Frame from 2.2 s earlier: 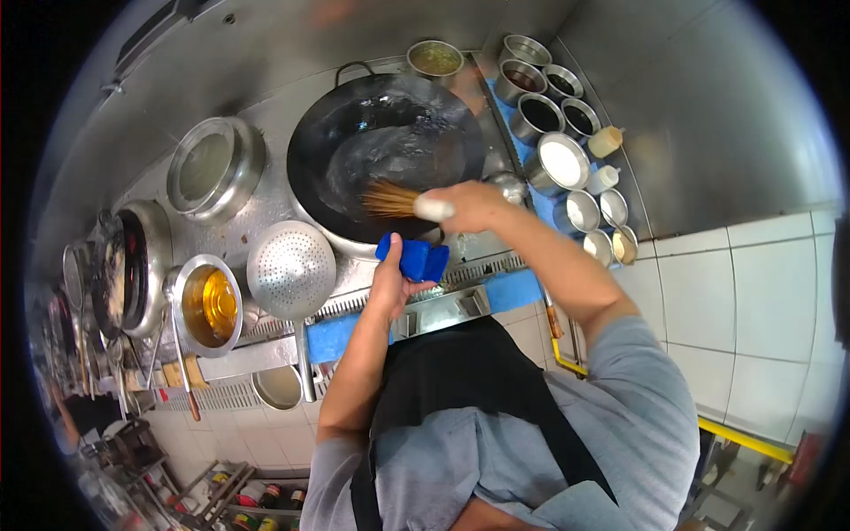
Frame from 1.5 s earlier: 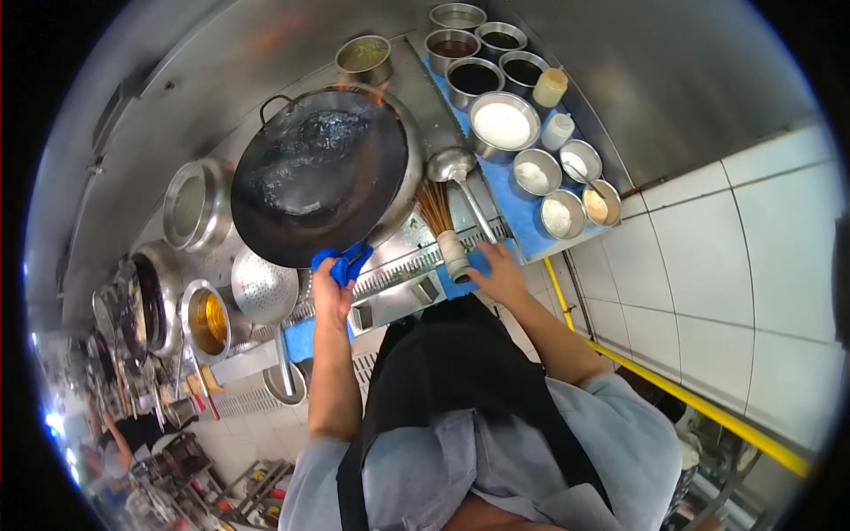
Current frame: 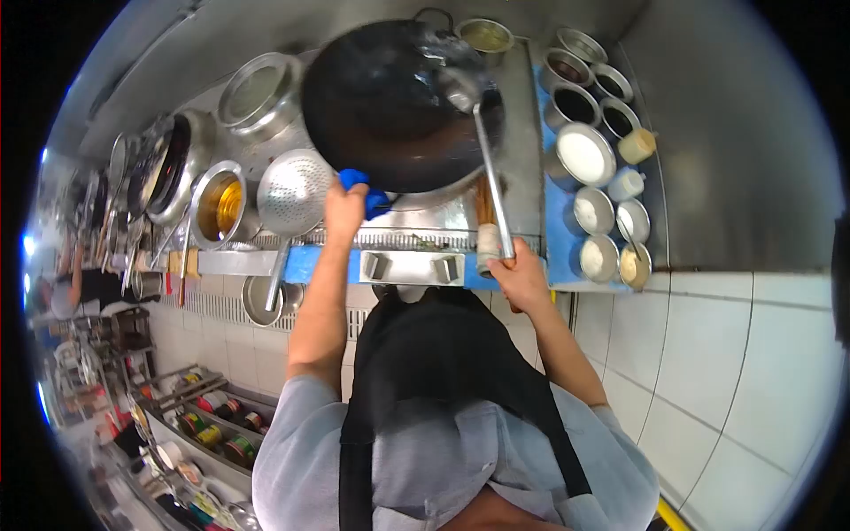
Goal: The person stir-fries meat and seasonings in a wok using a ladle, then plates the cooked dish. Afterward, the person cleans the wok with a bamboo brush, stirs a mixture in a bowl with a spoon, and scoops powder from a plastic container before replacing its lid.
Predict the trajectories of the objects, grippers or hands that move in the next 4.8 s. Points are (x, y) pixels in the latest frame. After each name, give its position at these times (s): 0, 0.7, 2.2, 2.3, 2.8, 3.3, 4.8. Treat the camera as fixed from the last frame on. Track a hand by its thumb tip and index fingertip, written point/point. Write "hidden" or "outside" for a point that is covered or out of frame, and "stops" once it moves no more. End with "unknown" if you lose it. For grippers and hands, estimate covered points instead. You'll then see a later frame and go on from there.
folded dark blue cloth: (364, 192) (327, 267) (312, 263) stops
long steel ladle with wooden grip: (486, 159) (206, 230) (407, 140) (407, 161) (384, 227) (369, 218) (401, 147)
small steel bowl: hidden hidden outside outside outside (311, 495) (308, 116)
meat slices: hidden hidden outside outside outside (312, 494) (392, 129)
left hand: (361, 186)/(350, 177) (320, 250)/(316, 241) (352, 297)/(334, 284) (331, 351)/(316, 344) outside (328, 508)/(330, 509) (300, 146)/(304, 150)
right hand: (491, 259)/(500, 251) (260, 249)/(261, 233) (467, 198)/(458, 160) (477, 200)/(454, 167) (420, 253)/(422, 204) (411, 236)/(413, 203) (480, 229)/(479, 201)

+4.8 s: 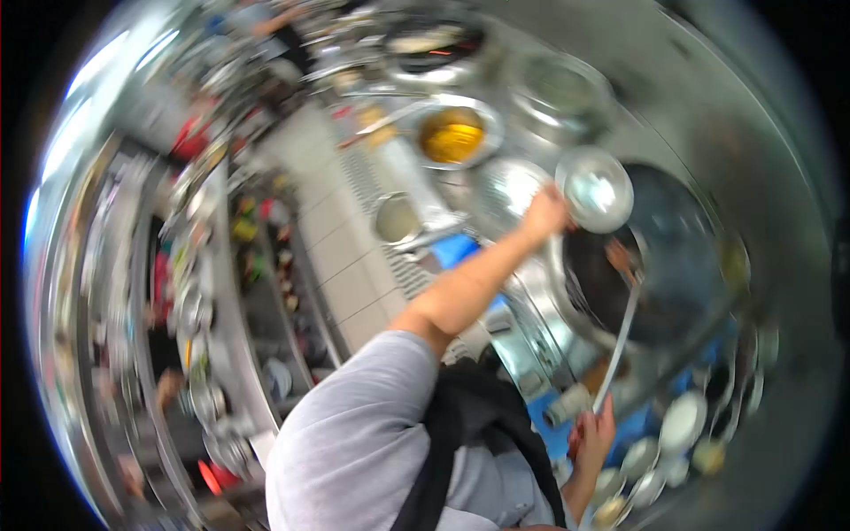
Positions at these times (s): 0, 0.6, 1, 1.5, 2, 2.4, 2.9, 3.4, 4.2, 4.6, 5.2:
long steel ladle with wooden grip: (624, 325) (624, 291) hidden hidden hidden hidden hidden (628, 312) stops
small steel bowl: (594, 190) (279, 352) (235, 410) stops
small steel serving spoon: hidden hidden hidden outside outside outside outside (246, 471) (623, 325) (386, 373) (269, 529)
handful of pale yellow ginger pieces: hidden hidden hidden outside outside outside outside (281, 472) (606, 250) stops
spoonful of fried garlic cloves: hidden hidden hidden (271, 514) (271, 514) (271, 514) (267, 524) (252, 467) (611, 306) hidden hidden
left hand: (565, 202)/(563, 206) (280, 375)/(280, 378) (263, 441)/(263, 435) outside outside outside outside (267, 475)/(263, 474) (549, 291)/(550, 268) (405, 377)/(418, 372) (286, 529)/(286, 525)
right hand: (586, 410)/(606, 389) (553, 365)/(568, 334) (340, 442)/(328, 425) outside (266, 526)/(269, 524) (266, 525)/(267, 525) (257, 522)/(260, 523) (263, 460)/(262, 459) (627, 352)/(633, 330) (434, 384)/(422, 373) (313, 494)/(305, 488)

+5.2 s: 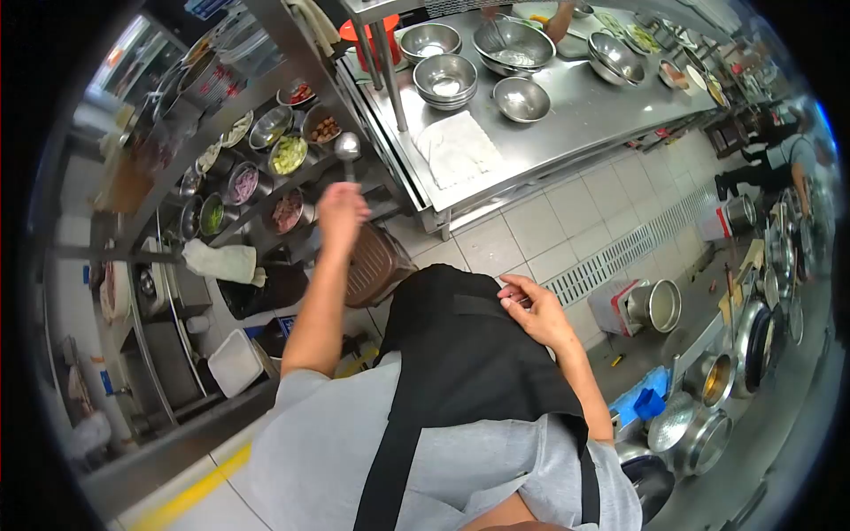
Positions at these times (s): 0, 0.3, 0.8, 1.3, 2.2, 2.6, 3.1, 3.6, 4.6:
long steel ladle with wooden grip: (605, 510) (605, 510) (612, 509) (592, 500) (605, 501) (604, 501) (602, 506) (593, 502) (587, 518)
left hand: (352, 189)/(358, 187) (322, 133)/(326, 135) (530, 252)/(529, 245) (615, 368)/(617, 363) (642, 335)/(640, 332) (628, 319)/(626, 316) (623, 315)/(621, 313) (598, 349)/(597, 345) (595, 376)/(596, 372)
right hand: (505, 303)/(502, 279) (544, 294)/(549, 273) (615, 510)/(623, 520) (585, 513)/(589, 517) (617, 498)/(614, 507) (616, 494)/(614, 505) (606, 502)/(608, 513) outside outside

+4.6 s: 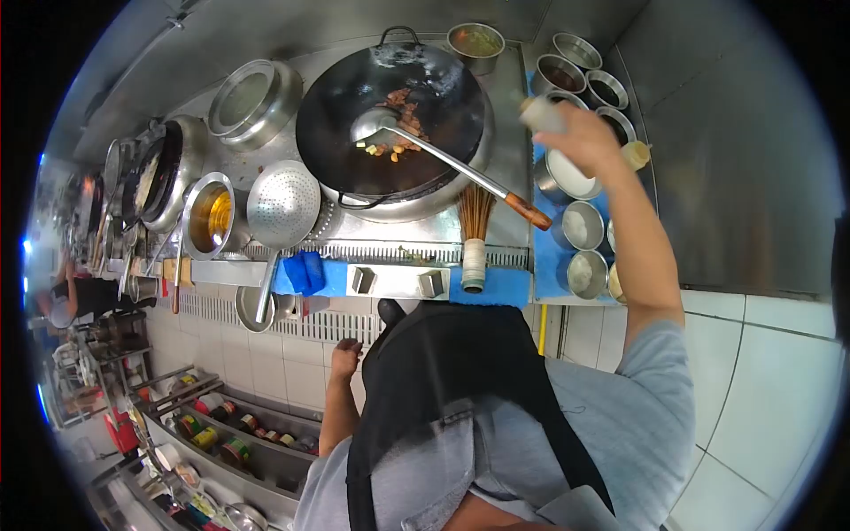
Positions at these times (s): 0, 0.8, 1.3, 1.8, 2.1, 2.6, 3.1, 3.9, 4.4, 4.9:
long steel ladle with wooden grip: (445, 159) (445, 159) (445, 159) (415, 155) (274, 280) (267, 323) (253, 347) (371, 205) (443, 152) (251, 275)
translucent white squeeze bottle: (545, 117) (574, 130) (626, 190) stops
left hand: (360, 344)/(357, 342) (348, 373)/(349, 372) (361, 355)/(357, 352) (348, 383)/(344, 379) (361, 440)/(357, 436) (356, 471)/(356, 470) (352, 468)/(352, 468) (335, 394)/(332, 391) (345, 373)/(341, 370) (324, 381)/(325, 381)
right hand: (541, 141)/(558, 116) (564, 144)/(579, 133) (620, 187)/(637, 184) (457, 226)/(466, 227) (305, 371)/(302, 357) (283, 349)/(284, 347) (260, 379)/(262, 375) (373, 290)/(370, 266) (437, 231)/(435, 205) (273, 338)/(265, 319)

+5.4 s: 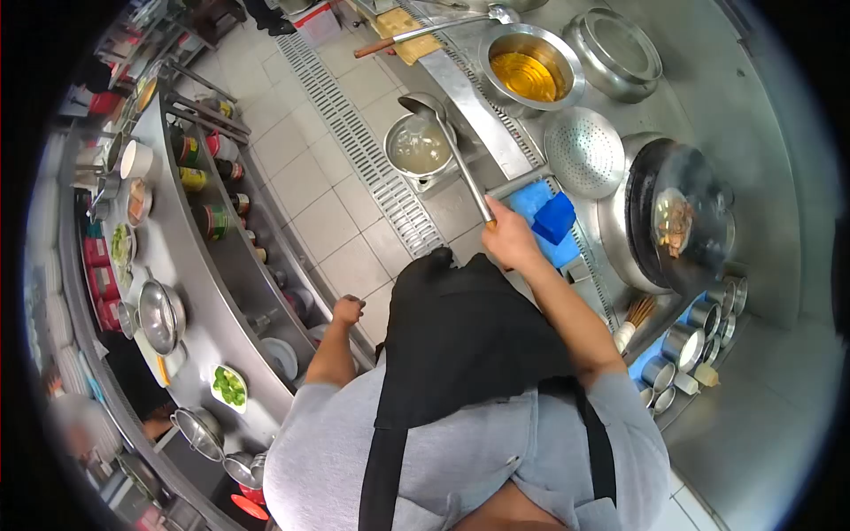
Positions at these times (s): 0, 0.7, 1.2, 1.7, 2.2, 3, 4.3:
long steel ladle with wooden grip: (458, 159) (696, 284) (693, 284) (688, 285) (691, 295) (687, 291) (698, 267)
meat slices: (676, 222) (676, 222) (673, 226) (679, 239) (676, 233) (686, 230) (683, 228)
left hand: (363, 308)/(359, 301) (412, 261)/(412, 257) (547, 313)/(543, 303) (552, 327)/(552, 310) (575, 322)/(578, 312) (670, 285)/(664, 276) (669, 281)/(664, 272)
right hand: (484, 229)/(485, 200) (663, 316)/(679, 301) (668, 343)/(681, 323) (670, 348)/(685, 325) (665, 346)/(674, 326) (650, 339)/(667, 325) (672, 314)/(688, 293)

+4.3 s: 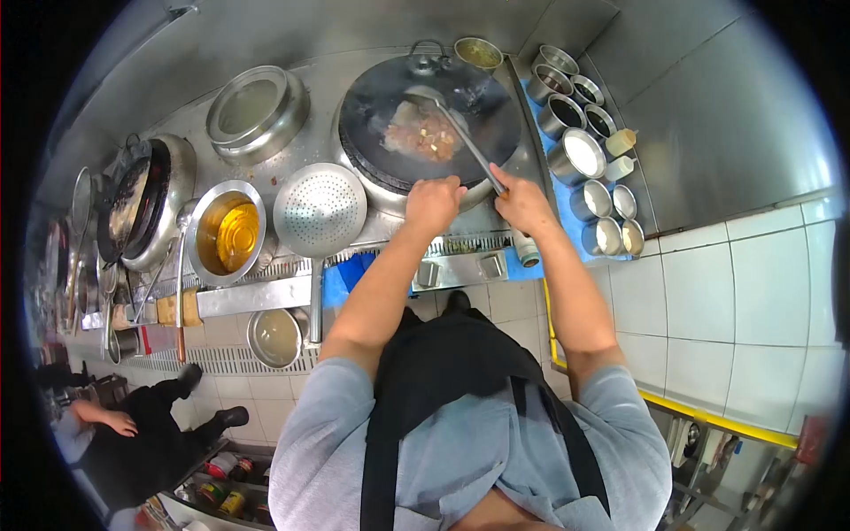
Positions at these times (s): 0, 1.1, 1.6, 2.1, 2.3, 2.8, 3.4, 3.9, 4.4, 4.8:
long steel ladle with wooden grip: (466, 141) (462, 156) (474, 159) (473, 138) (476, 147) (590, 200) (659, 312) (652, 302) (655, 306) (657, 309)
small steel seasoning spoon: (627, 219) (627, 219) (627, 219) (627, 219) (627, 219) (627, 219) (633, 209) (626, 202) (624, 239) (620, 230)
left hand: (464, 190)/(452, 191) (412, 291)/(405, 275) (393, 297)/(389, 288) (401, 302)/(397, 295) (412, 302)/(409, 294) (554, 272)/(554, 258) (638, 210)/(638, 210) (630, 198)/(628, 199) (628, 236)/(626, 235) (625, 225)/(623, 226)
right hand: (505, 198)/(493, 164) (494, 234)/(491, 199) (498, 226)/(498, 193) (504, 209)/(498, 173) (513, 206)/(498, 175) (608, 281)/(608, 277) (634, 370)/(632, 370) (633, 359)/(631, 359) (635, 362)/(633, 361) (638, 366)/(636, 361)

